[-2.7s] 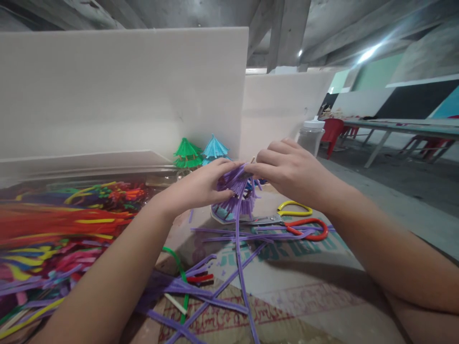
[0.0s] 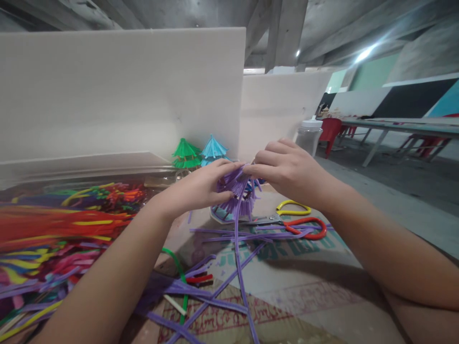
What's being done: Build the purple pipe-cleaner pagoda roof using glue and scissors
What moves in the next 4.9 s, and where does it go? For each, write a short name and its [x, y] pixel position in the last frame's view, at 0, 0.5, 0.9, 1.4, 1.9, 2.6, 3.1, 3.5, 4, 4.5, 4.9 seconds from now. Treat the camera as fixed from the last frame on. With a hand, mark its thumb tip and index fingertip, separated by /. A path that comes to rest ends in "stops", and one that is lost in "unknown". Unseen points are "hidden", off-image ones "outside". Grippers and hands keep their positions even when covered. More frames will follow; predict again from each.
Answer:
purple pipe-cleaner pagoda: [234, 195] [234, 194] [233, 194] [226, 192] [225, 197] [220, 194] [221, 195] [225, 196] stops
small craft knife: hidden hidden hidden [244, 175] [244, 168] [242, 163] [240, 166] stops
left hand: [232, 193]/[249, 168] [230, 193]/[245, 168] [231, 192]/[245, 166] [224, 188]/[230, 161] [240, 173]/[234, 180] [203, 153]/[203, 148] [222, 170]/[222, 168] [225, 168]/[230, 167] stops
right hand: [256, 171]/[246, 172] [256, 170]/[246, 171] [254, 173]/[245, 173] [257, 171]/[246, 170] [256, 167]/[248, 167] [255, 163]/[246, 159] [252, 167]/[243, 162] stops

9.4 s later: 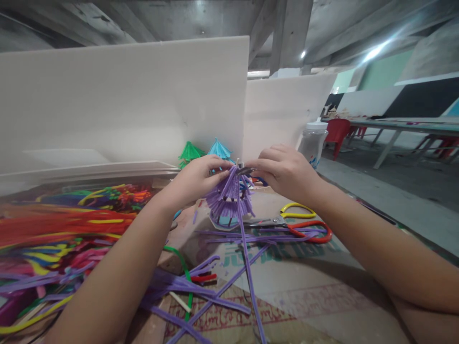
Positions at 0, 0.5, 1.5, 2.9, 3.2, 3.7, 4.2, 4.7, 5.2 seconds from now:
small craft knife: [246, 170] [246, 171] [246, 171] hidden hidden hidden hidden hidden [257, 191]
left hand: [231, 173]/[239, 171] [232, 172]/[238, 171] [232, 172]/[238, 171] [234, 180]/[228, 160] [231, 183]/[218, 158] [228, 191]/[218, 168] [224, 197]/[214, 170] [229, 197]/[225, 182] [225, 186]/[220, 158]
right hand: [252, 170]/[246, 169] [252, 170]/[246, 170] [252, 171]/[245, 171] [253, 195]/[253, 193] [253, 196]/[253, 195] [253, 195]/[252, 195] [254, 195]/[252, 194] [255, 196]/[251, 195] [273, 176]/[272, 179]

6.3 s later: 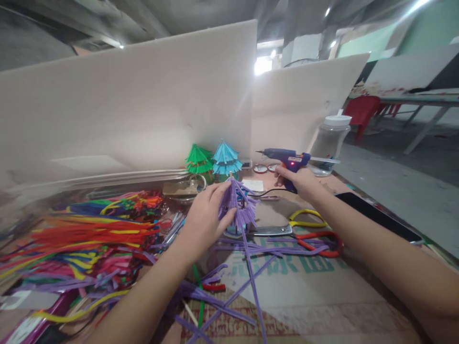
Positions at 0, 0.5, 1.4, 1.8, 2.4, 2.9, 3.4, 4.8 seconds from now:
blue hot glue gun: [287, 161] [280, 196] [278, 202] stops
right hand: [275, 168]/[276, 176] [268, 213]/[271, 209] [264, 216]/[275, 213] [266, 217]/[278, 214] [265, 220]/[279, 216] [264, 217]/[269, 214] [263, 215]/[265, 209] [261, 217]/[274, 211]

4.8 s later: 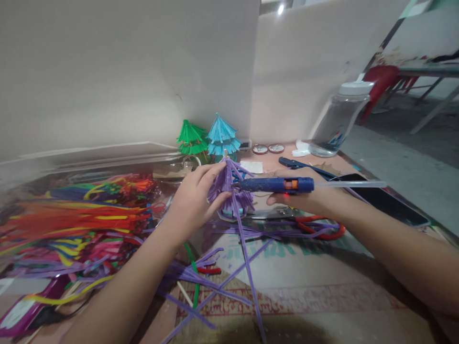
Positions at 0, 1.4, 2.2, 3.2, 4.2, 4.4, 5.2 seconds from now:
purple pipe-cleaner pagoda: [232, 188] [232, 190] [232, 195] [228, 198] stops
blue hot glue gun: [278, 185] hidden [263, 158] [265, 172] stops
left hand: [226, 192]/[226, 164] [227, 191]/[225, 164] [228, 192]/[225, 164] [226, 192]/[228, 169] [226, 192]/[231, 168] [223, 180]/[219, 155] [228, 169]/[225, 168]

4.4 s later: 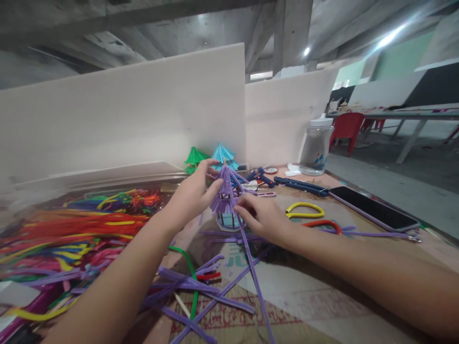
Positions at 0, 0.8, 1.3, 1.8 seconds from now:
left hand: [224, 181]/[221, 163] [228, 172]/[226, 175] [228, 180]/[227, 174] [227, 179]/[227, 173]
right hand: [235, 209]/[238, 212] [241, 212]/[234, 197] [240, 212]/[230, 196] [242, 204]/[236, 193]

